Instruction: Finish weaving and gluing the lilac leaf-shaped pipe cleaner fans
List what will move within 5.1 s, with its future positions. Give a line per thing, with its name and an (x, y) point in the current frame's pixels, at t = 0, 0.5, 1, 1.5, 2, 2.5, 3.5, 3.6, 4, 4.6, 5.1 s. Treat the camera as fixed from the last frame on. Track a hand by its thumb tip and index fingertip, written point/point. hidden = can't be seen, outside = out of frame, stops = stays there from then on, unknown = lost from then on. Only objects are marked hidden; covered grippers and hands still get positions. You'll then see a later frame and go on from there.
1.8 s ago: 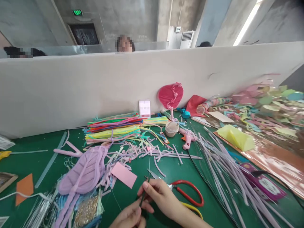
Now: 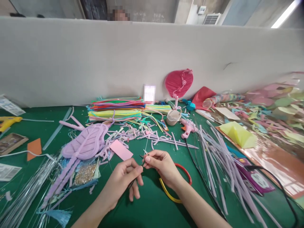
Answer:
dark green floral wire stems: (133, 182) (142, 175) (138, 175) (138, 177) (135, 172) (133, 171) (140, 172) stops
pink hot glue gun: (189, 127) (189, 127) (189, 127) (196, 123) (203, 102) (180, 105) (168, 136) stops
left hand: (145, 164)/(140, 173) (152, 159)/(147, 164) (148, 157)/(143, 162) (149, 157)/(144, 163) (145, 153)/(140, 159) (143, 152)/(139, 158) (148, 159)/(144, 166) stops
right hand: (145, 157)/(145, 158) (146, 149)/(148, 154) (188, 126)/(190, 134) (191, 128)/(194, 130) (192, 110)/(193, 109) (171, 115)/(179, 117) (167, 142)/(175, 146) stops

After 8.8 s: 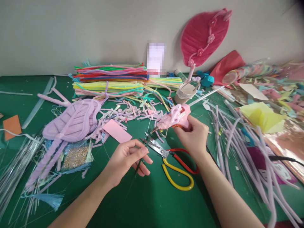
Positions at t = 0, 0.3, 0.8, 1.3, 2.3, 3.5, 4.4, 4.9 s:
pink hot glue gun: (177, 117) (176, 117) (177, 117) (177, 117) (199, 103) (206, 116) stops
left hand: (151, 148)/(146, 154) (150, 149)/(147, 154) (148, 146)/(145, 153) (150, 149)/(146, 154) (148, 147)/(145, 153) (146, 142)/(142, 147) (150, 149)/(147, 154) (150, 150)/(146, 156)
right hand: (177, 125)/(189, 132) (176, 126)/(188, 132) (176, 126)/(188, 132) (176, 126)/(188, 132) (190, 112)/(196, 116) (163, 132)/(159, 134) (150, 139)/(146, 139) (148, 141)/(147, 144)

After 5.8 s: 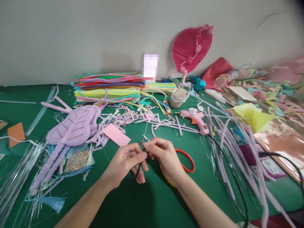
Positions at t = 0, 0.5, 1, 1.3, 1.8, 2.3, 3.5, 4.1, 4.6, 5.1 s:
dark green floral wire stems: (138, 170) (138, 171) (137, 182) (137, 180) (137, 172) (138, 167) (144, 163) (141, 165) stops
left hand: (149, 153)/(143, 160) (148, 156)/(143, 163) (147, 166)/(139, 174) (147, 165)/(141, 171) (149, 155)/(142, 164) (144, 147)/(143, 157) (138, 144)/(141, 154) (113, 205)/(114, 190) (105, 208)/(114, 195) (102, 213)/(113, 197)
right hand: (144, 144)/(147, 150) (144, 146)/(147, 153) (141, 157)/(146, 163) (144, 153)/(149, 162) (143, 146)/(148, 153) (145, 142)/(148, 149) (164, 130)/(162, 132) (174, 125)/(173, 127) stops

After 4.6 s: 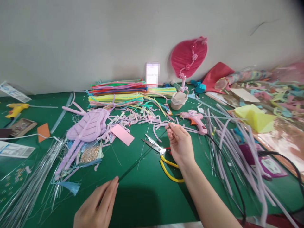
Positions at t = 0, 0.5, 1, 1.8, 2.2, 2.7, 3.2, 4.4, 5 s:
left hand: (113, 192)/(120, 182) (110, 195)/(119, 184) (139, 158)/(142, 156) (152, 138)/(150, 143) (152, 141)/(149, 146) (150, 140)/(148, 144) (149, 141)/(147, 145) (150, 141)/(147, 148) (140, 132)/(145, 134)
right hand: (170, 123)/(171, 125) (170, 123)/(170, 126) (154, 132)/(153, 135) (151, 135)/(151, 140) (150, 137)/(150, 143) (149, 137)/(146, 142) (148, 137)/(146, 139) (146, 138)/(148, 144) (146, 139)/(147, 144)

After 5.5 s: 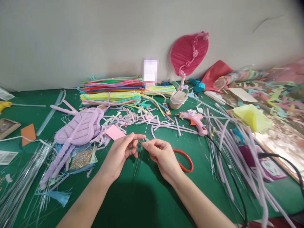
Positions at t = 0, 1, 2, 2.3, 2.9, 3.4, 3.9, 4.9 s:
left hand: (137, 134)/(145, 139) (145, 142)/(142, 144) (148, 140)/(143, 145) (144, 136)/(146, 139) (144, 141)/(141, 144) (144, 136)/(143, 141) (148, 138)/(144, 141) (151, 132)/(146, 135)
right hand: (143, 143)/(146, 149) (142, 144)/(145, 151) (140, 145)/(144, 152) (140, 145)/(141, 151) (140, 145)/(140, 152) (136, 147)/(139, 155) (138, 146)/(141, 154) (141, 142)/(144, 149)

